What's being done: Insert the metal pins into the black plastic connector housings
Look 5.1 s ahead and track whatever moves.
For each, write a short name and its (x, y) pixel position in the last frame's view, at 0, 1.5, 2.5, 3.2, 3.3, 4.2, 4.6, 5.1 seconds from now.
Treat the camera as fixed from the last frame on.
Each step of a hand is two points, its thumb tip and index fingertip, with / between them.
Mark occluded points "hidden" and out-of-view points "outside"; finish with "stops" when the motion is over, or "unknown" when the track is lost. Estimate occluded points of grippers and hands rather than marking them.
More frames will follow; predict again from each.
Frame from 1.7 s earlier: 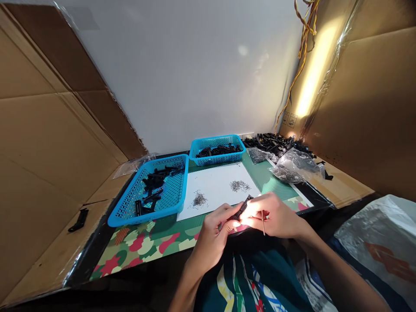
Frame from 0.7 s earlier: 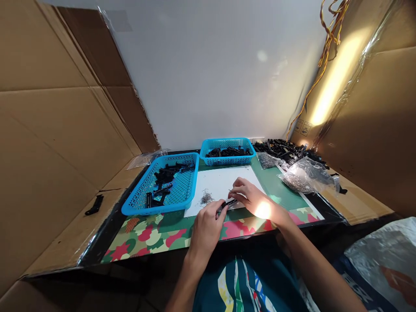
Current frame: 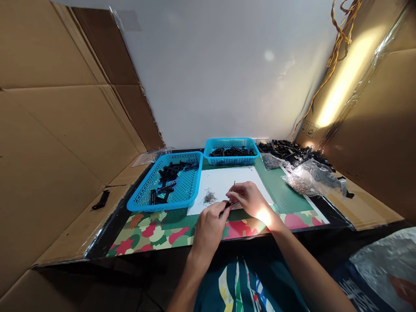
black plastic connector housing: (228, 205) (152, 129) hidden hidden (232, 167) (234, 168) (234, 169) (237, 170)
left hand: (228, 207)/(230, 212) (140, 123)/(146, 126) unknown
right hand: (226, 193)/(228, 201) (258, 153)/(256, 158) (249, 156)/(245, 159) (255, 159)/(251, 163) (256, 159)/(252, 163) (242, 169)/(239, 165) (242, 167)/(240, 168) (243, 165)/(243, 170)

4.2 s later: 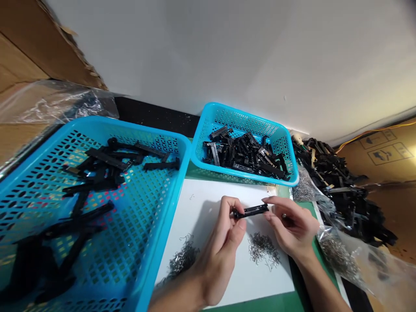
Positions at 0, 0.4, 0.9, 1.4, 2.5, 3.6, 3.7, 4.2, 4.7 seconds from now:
black plastic connector housing: hidden hidden hidden hidden hidden (266, 291) outside (215, 205) (214, 196)
thin metal pick tool: hidden hidden hidden hidden hidden hidden hidden (227, 206) (251, 198)
large blue plastic basket: (91, 212) (91, 212) (91, 212) (91, 212) (76, 211) (87, 169) stops
left hand: (239, 216)/(240, 220) (239, 214)/(241, 214) (246, 218)/(251, 212) (254, 242)/(261, 210) (152, 166)/(157, 158) (301, 306)/(283, 297) outside (223, 208)/(222, 197) (237, 209)/(235, 214)

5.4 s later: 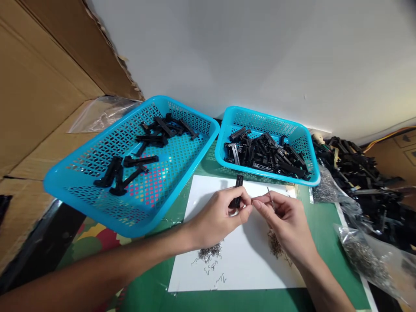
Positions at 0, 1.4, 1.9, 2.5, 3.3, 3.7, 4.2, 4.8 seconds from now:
black plastic connector housing: (237, 192) (250, 198) (253, 207) (257, 211) (260, 206) (253, 210) (258, 207) (258, 206)
thin metal pick tool: (270, 197) hidden (277, 232) (285, 235) (275, 224) (271, 214) (267, 219) (269, 219)
left hand: (256, 209)/(249, 214) (255, 217)/(251, 201) (255, 228)/(253, 214) (259, 235)/(251, 225) (257, 219)/(254, 211) (255, 217)/(252, 214) (251, 217)/(250, 218) (247, 216)/(249, 219)
right hand: (253, 203)/(252, 209) (263, 220)/(257, 214) (261, 227)/(253, 227) (256, 236)/(254, 234) (267, 213)/(257, 217) (263, 214)/(258, 214) (258, 219)/(259, 228) (257, 219)/(260, 231)

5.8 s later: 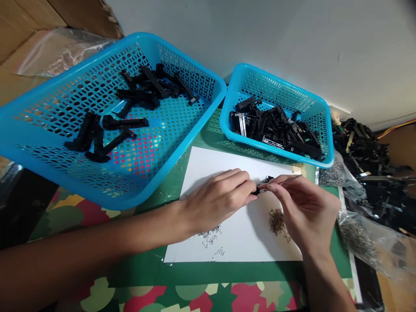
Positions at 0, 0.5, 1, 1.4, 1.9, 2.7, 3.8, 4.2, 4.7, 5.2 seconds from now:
black plastic connector housing: (261, 185) (260, 187) (266, 180) (259, 173) (260, 172) (260, 183) (266, 176) (266, 180) (270, 183) (268, 184)
thin metal pick tool: (282, 181) (278, 184) (252, 212) (232, 234) (223, 237) (310, 216) (302, 227) (306, 233) (327, 228) (285, 207)
left hand: (254, 197)/(249, 196) (255, 196)/(249, 196) (257, 191)/(260, 183) (254, 181)/(253, 176) (256, 182)/(265, 179) (257, 188)/(269, 191) (264, 190)/(267, 200) (262, 193)/(267, 202) (271, 211)/(271, 205) (277, 205)/(265, 206)
right hand: (268, 186)/(270, 190) (264, 188)/(263, 192) (311, 188)/(300, 187) (239, 233)/(234, 233) (230, 232)/(219, 238) (297, 212)/(295, 213) (306, 229)/(301, 231) (303, 234)/(299, 232) (315, 223)/(313, 224) (268, 205)/(264, 205)

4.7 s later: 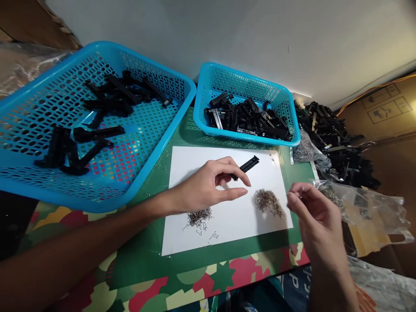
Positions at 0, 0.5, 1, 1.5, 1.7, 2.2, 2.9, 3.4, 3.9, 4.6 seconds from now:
black plastic connector housing: (246, 167) (243, 167) (244, 175) (243, 179) (241, 181) stops
thin metal pick tool: (298, 196) (260, 185) (255, 191) (271, 181) (266, 181) (262, 181) (274, 175) (261, 176) (259, 183) (272, 171)
left hand: (249, 191)/(250, 186) (250, 183)/(243, 188) (247, 192)/(243, 195) (245, 189)/(254, 171) (245, 188)/(253, 179) (241, 187)/(250, 185) (247, 189)/(254, 176) (247, 191)/(252, 181) stops
right hand: (288, 194)/(287, 195) (245, 186)/(243, 187) (249, 193)/(246, 197) (262, 178)/(263, 183) (257, 179)/(259, 185) (254, 180)/(255, 185) (268, 174)/(259, 171) (257, 178)/(255, 182) (258, 182)/(255, 184) (276, 171)/(274, 170)

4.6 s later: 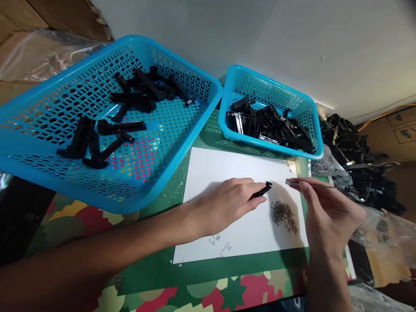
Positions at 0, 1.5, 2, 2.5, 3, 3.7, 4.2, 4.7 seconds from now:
black plastic connector housing: (260, 192) (285, 164) hidden hidden hidden hidden hidden hidden
black plastic connector housing: (122, 127) (122, 127) (122, 127) (140, 126) (159, 124) (252, 165) (253, 169) (258, 168)
thin metal pick tool: (296, 183) hidden hidden hidden hidden hidden (265, 237) (239, 252)
left hand: (265, 200)/(269, 190) (259, 173)/(266, 167) (236, 186)/(228, 195) unknown
right hand: (301, 183)/(298, 181) (298, 172)/(293, 171) (162, 130)/(163, 127) (118, 136)/(124, 136) (172, 121)/(170, 122) (250, 173)/(266, 175) (254, 223)/(256, 215) (235, 247)/(230, 255)

